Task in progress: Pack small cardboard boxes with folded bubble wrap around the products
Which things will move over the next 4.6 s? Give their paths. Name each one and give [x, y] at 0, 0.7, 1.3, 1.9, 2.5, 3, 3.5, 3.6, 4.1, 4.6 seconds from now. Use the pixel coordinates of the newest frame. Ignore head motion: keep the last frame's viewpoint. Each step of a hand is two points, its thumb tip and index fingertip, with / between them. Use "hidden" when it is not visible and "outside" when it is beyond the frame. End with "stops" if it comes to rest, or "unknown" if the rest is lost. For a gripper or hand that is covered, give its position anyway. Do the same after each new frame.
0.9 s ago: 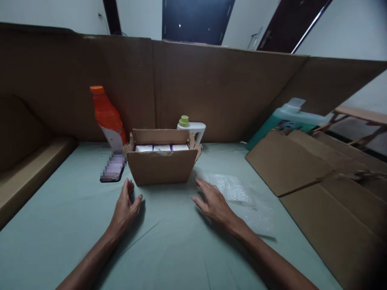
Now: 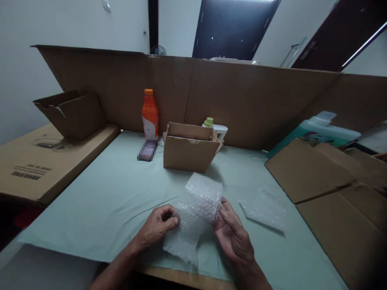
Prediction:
clear bubble wrap sheet: [265, 211] [265, 211] [265, 206] [210, 237] [188, 203] [179, 199] [180, 201] [182, 203] [182, 204] [181, 208]
clear bubble wrap sheet: [193, 216] [191, 202] [181, 202] [178, 199] [178, 199] hidden hidden hidden hidden hidden
left hand: [181, 219]/[178, 221] [170, 206]/[177, 192] [164, 220]/[168, 201] [180, 230]/[171, 206] [151, 196]/[161, 189] [169, 202]/[172, 184] [168, 209]/[170, 191] [161, 198]/[162, 183] [152, 196]/[153, 193] [151, 211]/[155, 205]
right hand: [219, 205]/[215, 194] [211, 217]/[207, 204] [263, 222]/[266, 209] [208, 259]/[197, 240] [213, 204]/[218, 189] [188, 201]/[184, 186] [203, 205]/[199, 191] [204, 200]/[204, 188] [204, 199]/[204, 194] [213, 218]/[206, 194]

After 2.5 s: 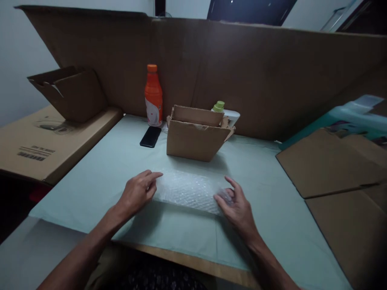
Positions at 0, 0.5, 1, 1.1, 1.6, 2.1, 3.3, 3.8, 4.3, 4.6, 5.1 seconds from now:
small cardboard box with white and purple packs: [196, 135] [196, 135] [196, 135] [196, 135] [196, 135] [196, 135] [196, 135] [196, 135] [198, 135] [207, 150] [200, 156]
clear bubble wrap sheet: [191, 192] [181, 187] [183, 189] [185, 191] [184, 192] [184, 196] [199, 124] [205, 122] [203, 146] stops
left hand: [153, 183]/[163, 176] [171, 189]/[175, 172] [170, 196]/[173, 179] [163, 185]/[165, 170] [155, 183]/[156, 179] [153, 197]/[157, 192] [177, 125]/[178, 127] [204, 120]/[188, 130] [184, 133]/[175, 119] [178, 157]/[170, 136] [171, 158]/[167, 138]
right hand: [217, 195]/[224, 179] [191, 190]/[188, 175] [206, 195]/[203, 181] [208, 189]/[208, 178] [207, 188]/[209, 184] [216, 208]/[210, 184] [218, 128]/[221, 128] [210, 118]/[216, 122] [213, 142]/[219, 130] [221, 162]/[230, 146] [217, 172]/[227, 153]

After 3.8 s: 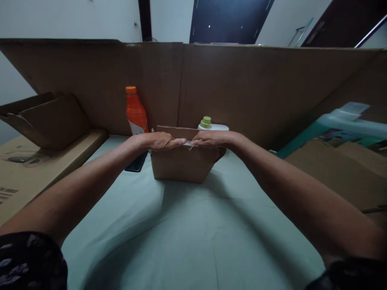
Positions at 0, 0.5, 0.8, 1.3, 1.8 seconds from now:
small cardboard box with white and purple packs: [183, 158] [183, 156] [192, 176] [184, 184] [288, 202]
clear bubble wrap sheet: [187, 143] [188, 172] stops
left hand: [186, 141]/[170, 152] [166, 156]/[157, 139] [158, 189]/[150, 162] [150, 191]/[146, 164] [239, 186]/[234, 160]
right hand: [193, 138]/[200, 142] [200, 163]/[205, 148] [209, 191]/[218, 168] [205, 204]/[216, 178] [288, 244]/[316, 234]

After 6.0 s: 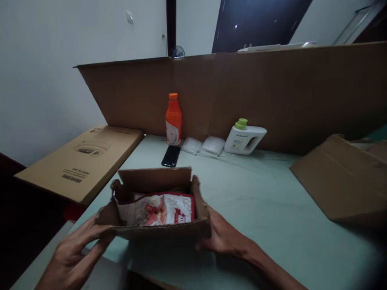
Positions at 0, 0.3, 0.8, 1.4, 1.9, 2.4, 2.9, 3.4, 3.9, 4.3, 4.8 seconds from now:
small cardboard box with red and white pouch: [156, 208] [225, 197] [222, 196] [220, 195] [221, 162] [218, 153] stops
folded bubble wrap pad: [213, 145] [213, 145] [217, 145] [290, 202] [282, 192] [268, 192] [219, 225] [238, 257] [221, 236] [227, 236] [220, 227]
left hand: [108, 233]/[115, 226] [178, 201]/[185, 201] unknown
right hand: [195, 241]/[189, 196] [247, 231]/[238, 210] [227, 155]/[219, 150] [301, 227]/[287, 208] [236, 186]/[236, 174] [260, 196]/[259, 179] [226, 225]/[217, 218] [234, 221]/[224, 215] [251, 244]/[249, 229] [257, 247]/[254, 247] [249, 223]/[249, 210]

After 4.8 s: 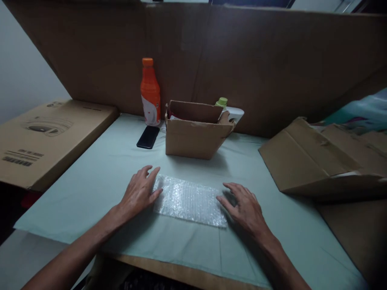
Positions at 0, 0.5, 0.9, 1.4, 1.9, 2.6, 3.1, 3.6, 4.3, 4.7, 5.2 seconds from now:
small cardboard box with red and white pouch: [195, 131] [195, 131] [195, 131] [195, 131] [195, 131] [195, 131] [195, 131] [195, 131] [195, 131] [195, 131] [196, 142]
folded bubble wrap pad: [189, 201] [189, 197] [187, 198] [183, 207] [183, 207] [182, 204] [182, 201] [182, 202] [182, 216] [211, 198] [257, 119]
left hand: [159, 188]/[161, 170] [161, 185]/[162, 184] [160, 185]/[166, 179] [165, 242]/[169, 213] [174, 253]/[182, 223] [169, 219]/[173, 204] [171, 228]/[178, 210] [173, 215]/[178, 199] [172, 218]/[174, 192] [185, 141]/[190, 123] [175, 150]/[185, 151]
right hand: [217, 196]/[219, 186] [214, 197]/[218, 197] [213, 197]/[215, 197] [185, 170]/[181, 161] [187, 204]/[181, 186] [202, 228]/[198, 217] [192, 223]/[182, 217] [191, 222]/[184, 210] [192, 219]/[187, 206] [220, 195]/[215, 187] [268, 120]/[266, 112]

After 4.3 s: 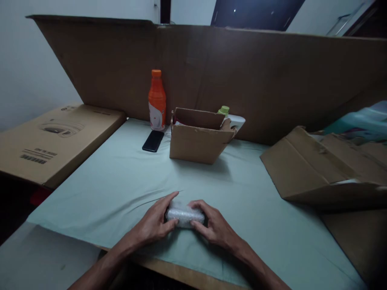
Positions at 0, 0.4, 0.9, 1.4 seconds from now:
small cardboard box with red and white pouch: [200, 137] [200, 137] [199, 145] [198, 144]
folded bubble wrap pad: [184, 216] [213, 201] [255, 127] [193, 150]
left hand: [174, 218]/[177, 193] [189, 145]/[193, 129] [179, 153]/[188, 154] [180, 151]/[188, 151]
right hand: [194, 220]/[189, 208] [221, 197]/[216, 189] [264, 128]/[263, 120] [202, 150]/[202, 153]

